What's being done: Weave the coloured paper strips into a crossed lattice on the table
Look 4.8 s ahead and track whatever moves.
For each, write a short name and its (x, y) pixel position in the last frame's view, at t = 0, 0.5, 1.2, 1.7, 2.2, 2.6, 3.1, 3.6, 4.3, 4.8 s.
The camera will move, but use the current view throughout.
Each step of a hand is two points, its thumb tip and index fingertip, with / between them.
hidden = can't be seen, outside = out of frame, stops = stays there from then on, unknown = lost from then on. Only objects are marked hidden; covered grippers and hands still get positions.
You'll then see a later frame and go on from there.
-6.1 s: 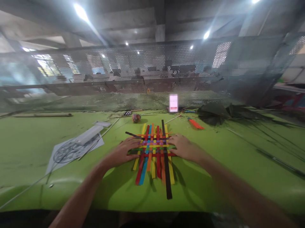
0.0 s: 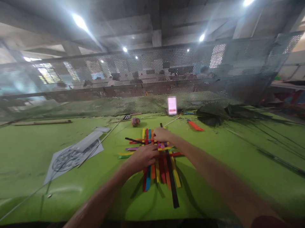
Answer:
left hand: (154, 157)/(158, 159) (150, 142)/(150, 142) (157, 144)/(159, 139) (157, 145)/(158, 139) (157, 145)/(157, 142) (156, 145)/(157, 143) (151, 138)/(152, 140) (152, 141)/(153, 141) (157, 144)/(157, 139) (157, 144)/(157, 139)
right hand: (156, 139)/(156, 141) (167, 132)/(166, 134) (166, 139)/(166, 138) (166, 139)/(165, 138) (167, 139)/(167, 141) (167, 139)/(167, 141) (169, 133)/(169, 136) (172, 133)/(170, 133) (172, 136)/(169, 136) (173, 136)/(170, 137)

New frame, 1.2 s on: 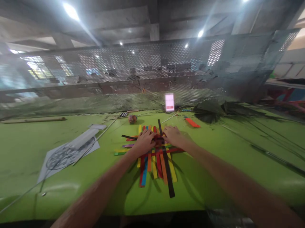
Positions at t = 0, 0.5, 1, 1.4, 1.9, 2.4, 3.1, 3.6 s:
left hand: (154, 141)/(156, 135) (155, 141)/(156, 136) (155, 141)/(154, 138) (154, 141)/(155, 139) (148, 134)/(149, 136) (149, 137)/(151, 137) (154, 141)/(154, 135) (155, 140)/(154, 136)
right hand: (163, 136)/(163, 135) (163, 135)/(163, 134) (164, 136)/(165, 138) (164, 136)/(165, 138) (167, 130)/(166, 132) (169, 129)/(168, 130) (169, 132)/(166, 132) (170, 132)/(167, 134)

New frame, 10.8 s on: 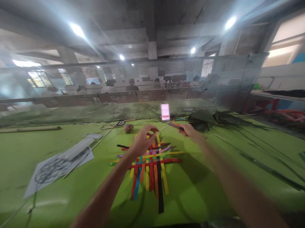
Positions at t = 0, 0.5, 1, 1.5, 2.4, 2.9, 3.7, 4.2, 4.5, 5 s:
bunch of red and black paper strips: (179, 128) (167, 133) (162, 133) (161, 132) (160, 131) (160, 131) (160, 130) (160, 132) (161, 132) (168, 127)
left hand: (157, 132)/(159, 132) (158, 131)/(156, 133) (153, 130)/(150, 132) unknown
right hand: (180, 123)/(179, 130) (168, 129)/(166, 134) (167, 139)/(163, 138) (166, 135)/(165, 139) (163, 133)/(162, 136) (162, 133)/(162, 137) (164, 132)/(163, 135) (162, 134)/(161, 136) (163, 134)/(161, 135) (169, 127)/(168, 130)

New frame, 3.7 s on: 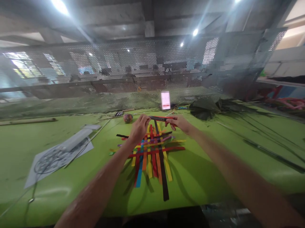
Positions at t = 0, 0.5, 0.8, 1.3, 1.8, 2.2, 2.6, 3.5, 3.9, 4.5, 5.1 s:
bunch of red and black paper strips: (162, 119) (162, 121) (162, 121) (169, 115) (164, 115) (160, 113) (160, 115) (159, 122) (159, 123) (158, 121) (157, 120)
left hand: (149, 120)/(151, 122) (152, 122)/(154, 123) (151, 120)/(153, 122) (157, 120)/(154, 126) (156, 115)/(155, 122) (147, 113)/(145, 113) (148, 114)/(146, 115) (150, 117)/(147, 120) (150, 118)/(147, 120) (148, 117)/(145, 119) (147, 116)/(144, 117)
right hand: (165, 121)/(164, 124) (164, 122)/(162, 124) (164, 122)/(162, 124) (170, 116)/(169, 119) (168, 117)/(167, 118) (166, 116)/(167, 118) (166, 117)/(167, 119) (161, 124)/(165, 127) (161, 125)/(163, 127) (160, 123)/(162, 126) (159, 121)/(161, 124)

